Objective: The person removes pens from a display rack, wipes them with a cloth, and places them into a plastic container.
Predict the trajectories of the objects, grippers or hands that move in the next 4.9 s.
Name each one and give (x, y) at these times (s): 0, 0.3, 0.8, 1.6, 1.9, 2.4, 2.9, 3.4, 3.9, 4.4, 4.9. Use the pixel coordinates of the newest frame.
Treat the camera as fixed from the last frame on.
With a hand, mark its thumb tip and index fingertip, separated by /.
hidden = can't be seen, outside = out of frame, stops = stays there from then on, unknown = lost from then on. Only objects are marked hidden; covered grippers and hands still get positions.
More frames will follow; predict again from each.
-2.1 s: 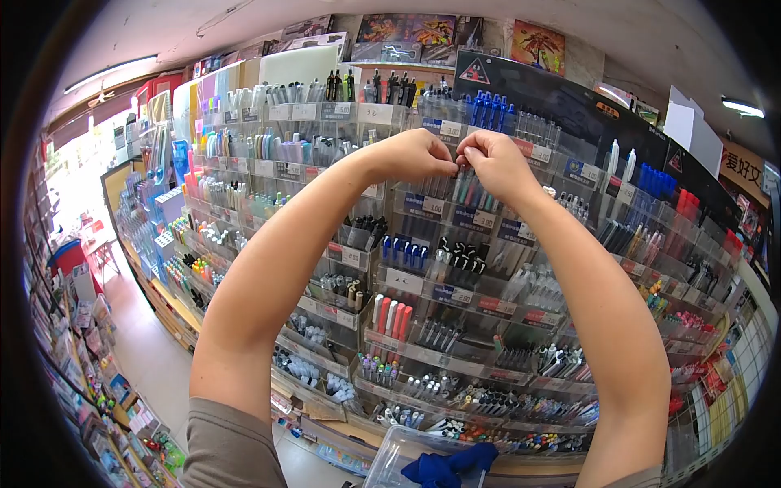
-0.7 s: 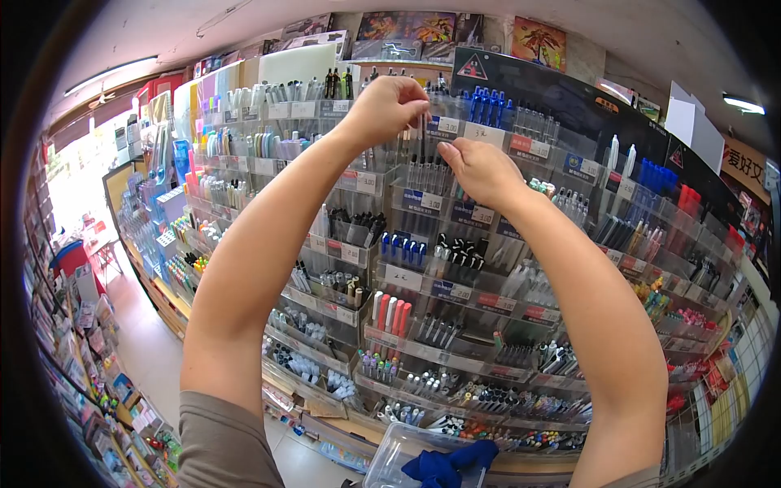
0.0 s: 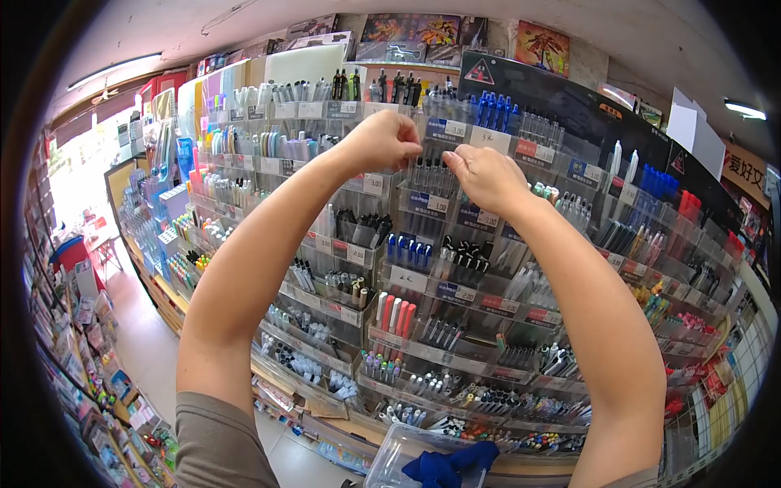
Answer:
blue cloth: (447, 465) (447, 465) (447, 465) (479, 456) (470, 453) (438, 449) (444, 451) (463, 444) (627, 341) (598, 204) (603, 224)
left hand: (419, 147)/(413, 152) (414, 158)/(411, 153) (443, 298)/(451, 294) (436, 473)/(430, 462) (438, 463)/(443, 446) (414, 424)/(410, 417) (442, 413)/(437, 410) (458, 400)/(453, 399) (476, 458)/(486, 447) (546, 444)/(542, 441) (541, 437)/(536, 433)
right hand: (447, 156)/(461, 167) (448, 157)/(461, 164) (480, 254)/(485, 240) (436, 465)/(438, 462) (446, 453)/(440, 445) (454, 446)/(449, 443) (460, 443)/(436, 447) (430, 449)/(416, 434) (603, 317)/(607, 289) (567, 139)/(567, 126) (579, 156)/(578, 148)

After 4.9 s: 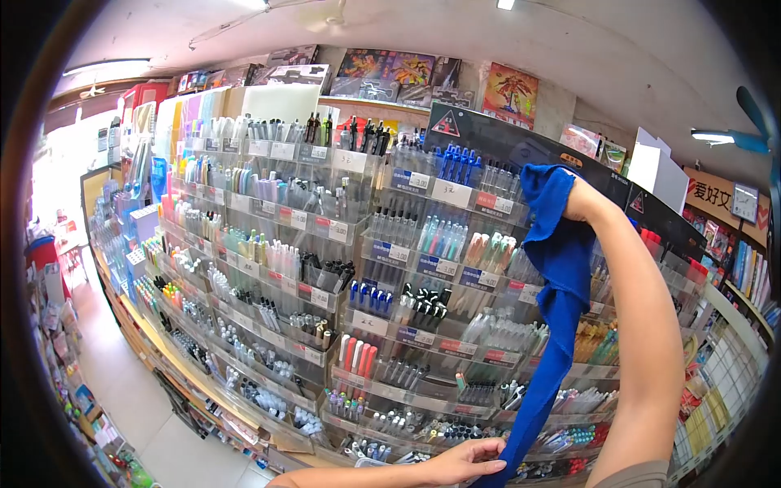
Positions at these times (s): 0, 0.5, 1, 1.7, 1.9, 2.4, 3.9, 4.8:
blue cloth: (559, 268) (565, 272) (581, 290) (528, 314) (516, 300) (441, 265) (491, 455) (463, 455)
left hand: (506, 466)/(501, 463) (490, 459)/(492, 459) (471, 445)/(474, 438) (424, 258)/(418, 211) (422, 259)/(420, 213) (408, 264)/(412, 218) (478, 148)/(471, 148) (500, 131)/(471, 129)
right hand: (537, 206)/(537, 198) (560, 204)/(555, 196) (577, 250)/(582, 219) (537, 240)/(531, 223) (498, 221)/(495, 209) (393, 216)/(392, 194) (453, 481)/(451, 462) outside/(436, 485)

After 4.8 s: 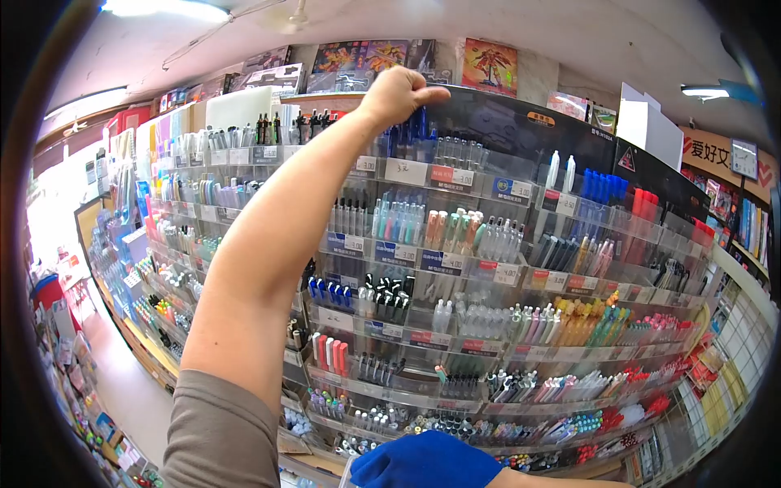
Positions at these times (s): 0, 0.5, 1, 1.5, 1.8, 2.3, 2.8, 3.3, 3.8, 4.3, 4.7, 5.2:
blue cloth: (425, 462) (443, 462) (468, 454) (411, 486) outside outside (406, 480) outside outside (410, 481) (409, 485) (420, 471)
bunch of blue pens: (412, 127) (415, 89) (413, 421) (396, 444) (394, 447) (332, 434) (363, 456) (375, 464) (378, 465) (400, 453) (397, 459) outside
left hand: (449, 96)/(419, 101) (434, 16)/(394, 34) (450, 348)/(416, 367) (412, 400)/(395, 416) (416, 462)/(426, 459) (324, 412)/(339, 420) (359, 434)/(378, 438) (381, 447)/(401, 450) (396, 470)/(406, 454) outside/(378, 478) outside outside
right hand: outside (418, 485)/(404, 486) (436, 429)/(425, 426) (389, 477)/(380, 479) (383, 482)/(376, 472) outside outside/(373, 461) (388, 471)/(372, 463) (379, 482)/(373, 472) (389, 472)/(386, 462) (386, 475)/(387, 462) (404, 465)/(397, 464)

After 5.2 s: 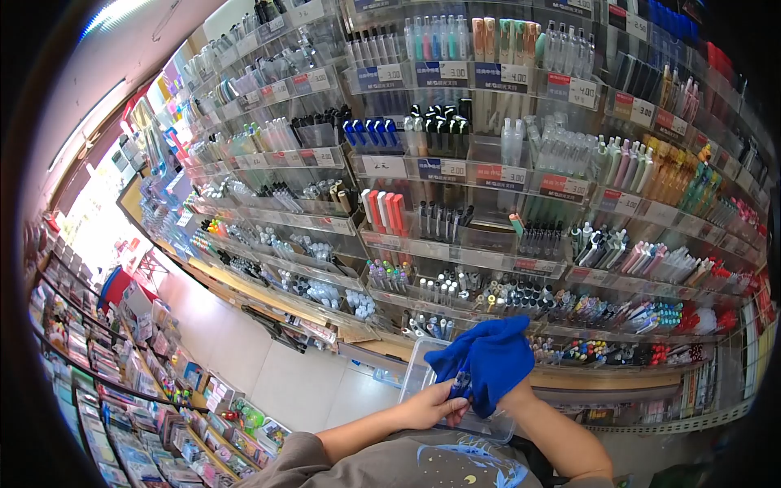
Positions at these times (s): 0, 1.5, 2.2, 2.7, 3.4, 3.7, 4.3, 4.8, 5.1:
blue cloth: (491, 357) (511, 350) (527, 355) (482, 383) (497, 367) (498, 371) (498, 372) (509, 359) (474, 374)
bunch of blue pens: (463, 384) (472, 381) (459, 397) (450, 426) stops
bunch of blue pens: outside outside outside outside outside outside outside (478, 354) (450, 351)
left hand: (465, 400)/(465, 403) (464, 403)/(463, 403) (452, 404)/(451, 390) outside outside outside unknown
right hand: (473, 348)/(465, 348) (501, 332)/(495, 325) (536, 316)/(510, 320) (468, 404)/(465, 405) (476, 371)/(469, 382) (483, 387)/(484, 399) (476, 391)/(482, 402) (487, 334)/(467, 337) (448, 374)/(447, 375)

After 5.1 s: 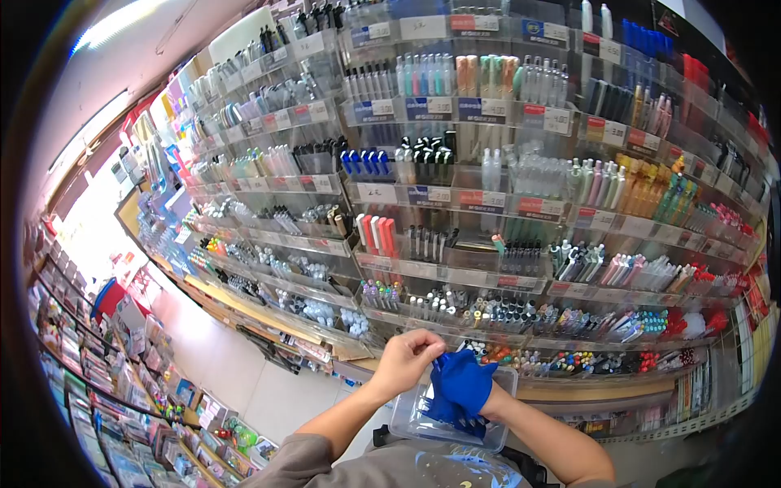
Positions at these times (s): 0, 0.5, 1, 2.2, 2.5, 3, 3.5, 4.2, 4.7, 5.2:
blue cloth: (463, 384) (458, 395) (469, 376) (473, 370) (472, 368) (489, 361) (493, 347) (476, 359) (473, 358) (484, 357)
bunch of blue pens: (439, 364) (421, 345) (410, 348) (463, 349) (465, 346) (458, 366) (450, 355) (452, 391) (446, 371) (450, 369)
left hand: (440, 346)/(441, 348) (441, 353)/(457, 355) (412, 328)/(426, 335) (427, 370)/(416, 354) (456, 392)/(448, 383) (456, 392)/(458, 391) (441, 386)/(447, 382) (455, 402)/(465, 402) (447, 386)/(449, 383) (449, 386)/(452, 383)
right hand: (438, 385)/(437, 386) (434, 391)/(426, 381) (451, 371)/(448, 353) (446, 364)/(446, 350) (449, 356)/(450, 343) (474, 344)/(474, 332) (502, 317)/(479, 311) (450, 360)/(445, 352) (458, 351)/(448, 346) (464, 347)/(455, 342)

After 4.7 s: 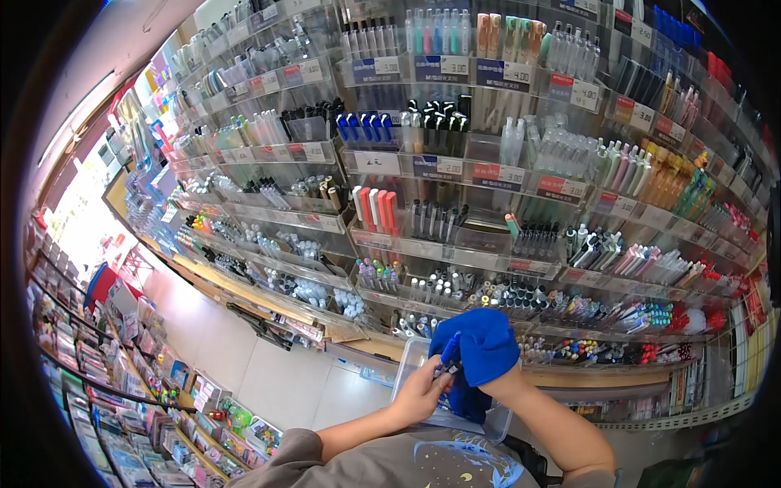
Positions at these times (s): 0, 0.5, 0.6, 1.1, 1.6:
blue cloth: (481, 349) (493, 348) (495, 344) (520, 335) (615, 304)
bunch of blue pens: (448, 359) (453, 356) (455, 357) (457, 359) (452, 396)
left hand: (450, 375)/(451, 371) (452, 375)/(455, 372) (453, 377)/(455, 375) (451, 382)/(456, 381) (422, 404)/(435, 393)
right hand: (464, 341)/(454, 335) (472, 337)/(461, 331) (478, 331)/(468, 323) (507, 319)/(506, 308) (684, 288)/(671, 245)

